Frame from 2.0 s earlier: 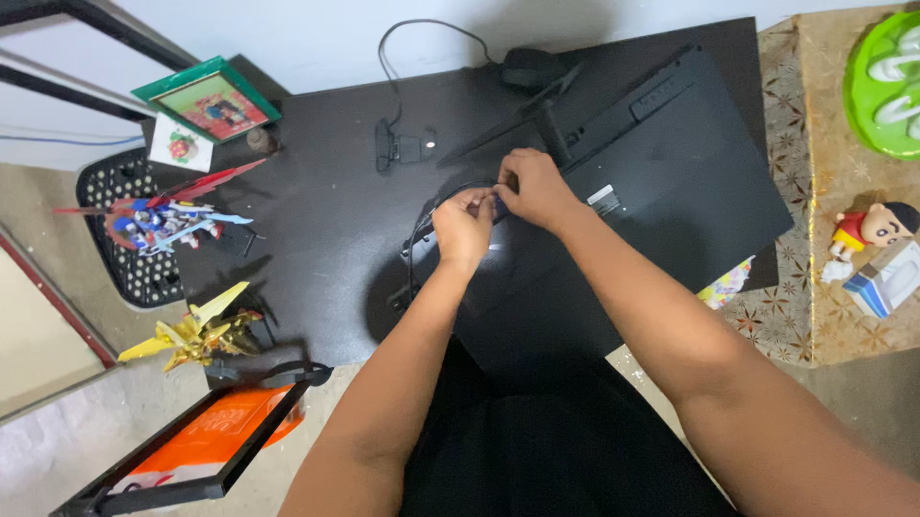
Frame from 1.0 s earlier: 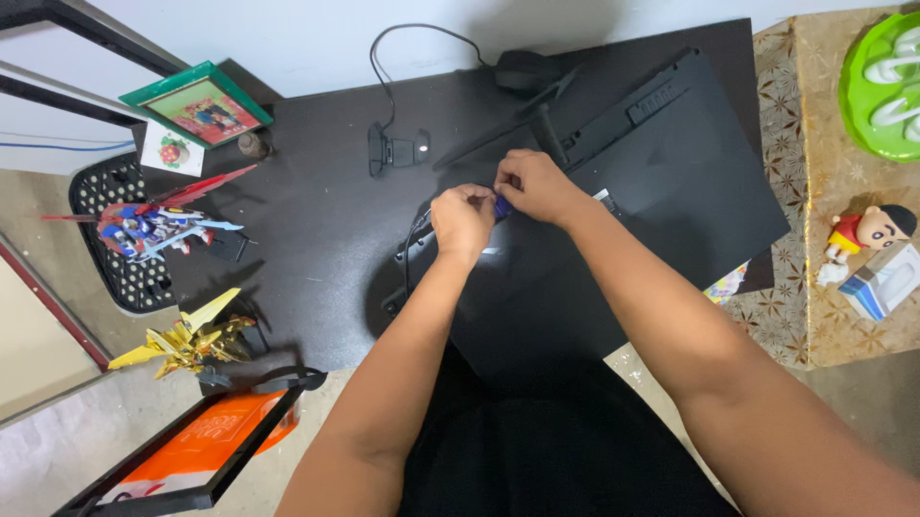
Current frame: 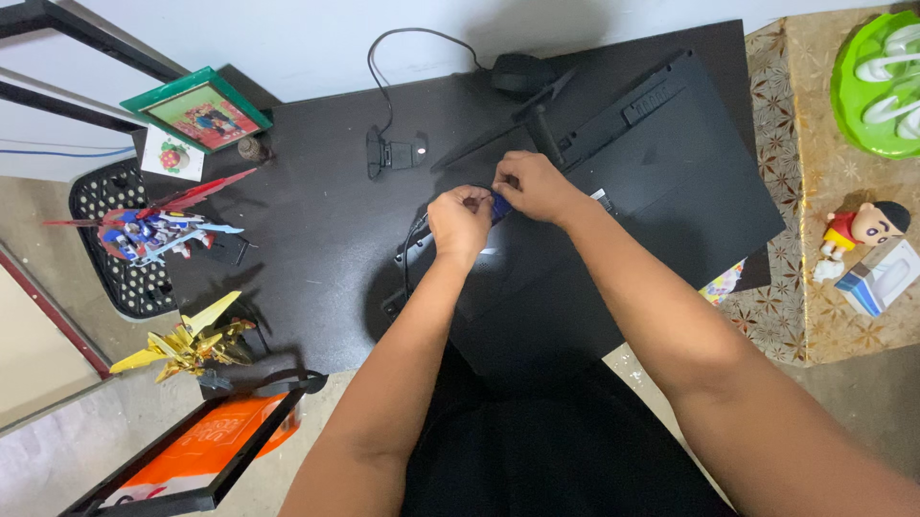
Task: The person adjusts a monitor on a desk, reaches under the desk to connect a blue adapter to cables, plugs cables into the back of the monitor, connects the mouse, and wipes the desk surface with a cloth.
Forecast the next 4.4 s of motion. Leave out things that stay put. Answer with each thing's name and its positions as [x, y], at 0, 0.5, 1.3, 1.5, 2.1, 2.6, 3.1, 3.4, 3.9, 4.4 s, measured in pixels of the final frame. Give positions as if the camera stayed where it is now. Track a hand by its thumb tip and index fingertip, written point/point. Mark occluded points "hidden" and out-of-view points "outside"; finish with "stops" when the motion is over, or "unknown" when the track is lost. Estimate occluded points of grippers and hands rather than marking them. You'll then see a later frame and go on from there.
black wired mouse: [519, 73] [519, 73] [519, 73] [519, 73] [519, 73] [498, 79] [481, 83] [472, 85] [371, 199] [325, 173]
cable with blue VGA plug: [499, 208] [498, 205] [498, 204] [497, 205] [493, 202] [500, 186] stops
left hand: [487, 198]/[486, 194] [487, 196]/[482, 195] [485, 198]/[482, 196] [485, 198]/[484, 196] [485, 196]/[484, 194] [461, 110]/[454, 115] [449, 100]/[446, 93] [446, 81]/[445, 90] [361, 139]/[377, 138] [335, 169]/[329, 165]
right hand: [496, 187]/[501, 185] [496, 187]/[501, 185] [502, 186]/[497, 183] [501, 184]/[505, 184] [504, 181]/[504, 181] [487, 69]/[487, 59] [507, 94]/[518, 56] [455, 94]/[480, 60] [350, 200]/[383, 174] [405, 156]/[390, 131]

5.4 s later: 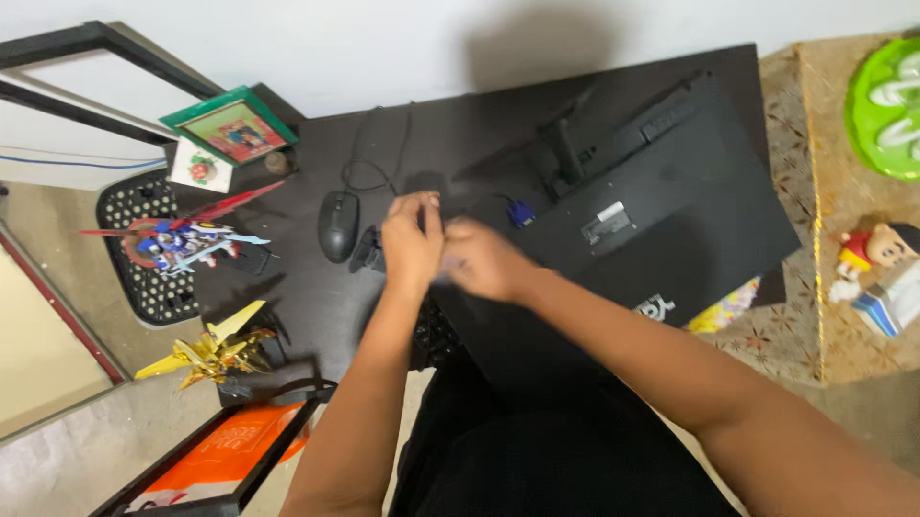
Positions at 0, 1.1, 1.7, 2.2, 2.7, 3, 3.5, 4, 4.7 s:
black computer monitor: [618, 251] [618, 251] [605, 259] [610, 269] [613, 275] [593, 245] [575, 174] [520, 81] [519, 61]
cable with blue VGA plug: [520, 213] [520, 213] [506, 211] [512, 219] [487, 213] hidden hidden hidden hidden
left hand: [431, 202]/[434, 200] [506, 247]/[499, 249] [519, 350]/[491, 334] [469, 343]/[433, 347] [417, 327]/[398, 338] [370, 281]/[354, 284] [313, 232]/[322, 248] [274, 131]/[268, 154] [255, 107]/[287, 117]
right hand: [450, 270]/[441, 262] [625, 293]/[655, 284] [642, 320]/[638, 316] [660, 345]/[648, 327] [681, 365]/[668, 340] [693, 352]/[678, 320] [648, 217]/[653, 268] outside/[574, 22] outside

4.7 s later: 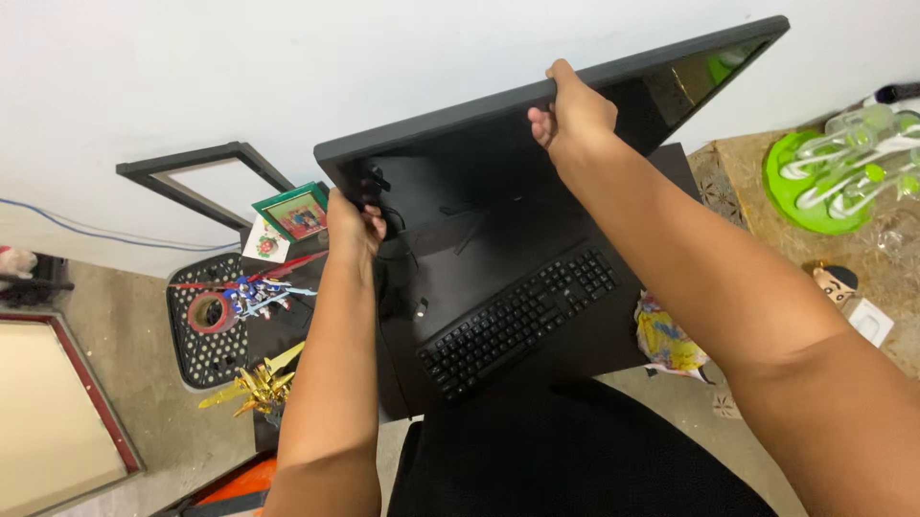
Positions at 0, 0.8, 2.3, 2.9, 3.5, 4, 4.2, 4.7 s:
black computer monitor: [525, 144] [544, 134] [593, 128] [617, 107] [609, 99] [601, 96] [598, 97] [591, 100]
round multicolored cloth: [668, 333] [668, 333] [689, 315] [679, 318] [573, 221] [580, 209] [542, 228] [563, 212]
left hand: [339, 181]/[361, 187] [330, 174]/[317, 175] [657, 90]/[622, 68] [646, 65]/[594, 56] [641, 66]/[596, 50] [634, 79]/[599, 53] [631, 85]/[597, 56] [625, 87]/[599, 52]
right hand: [552, 68]/[552, 96] [766, 63]/[743, 61] [669, 320]/[724, 319] [687, 323]/[704, 304] [538, 244]/[534, 216] [538, 225]/[541, 213] [518, 249]/[509, 223] [553, 236]/[530, 218]

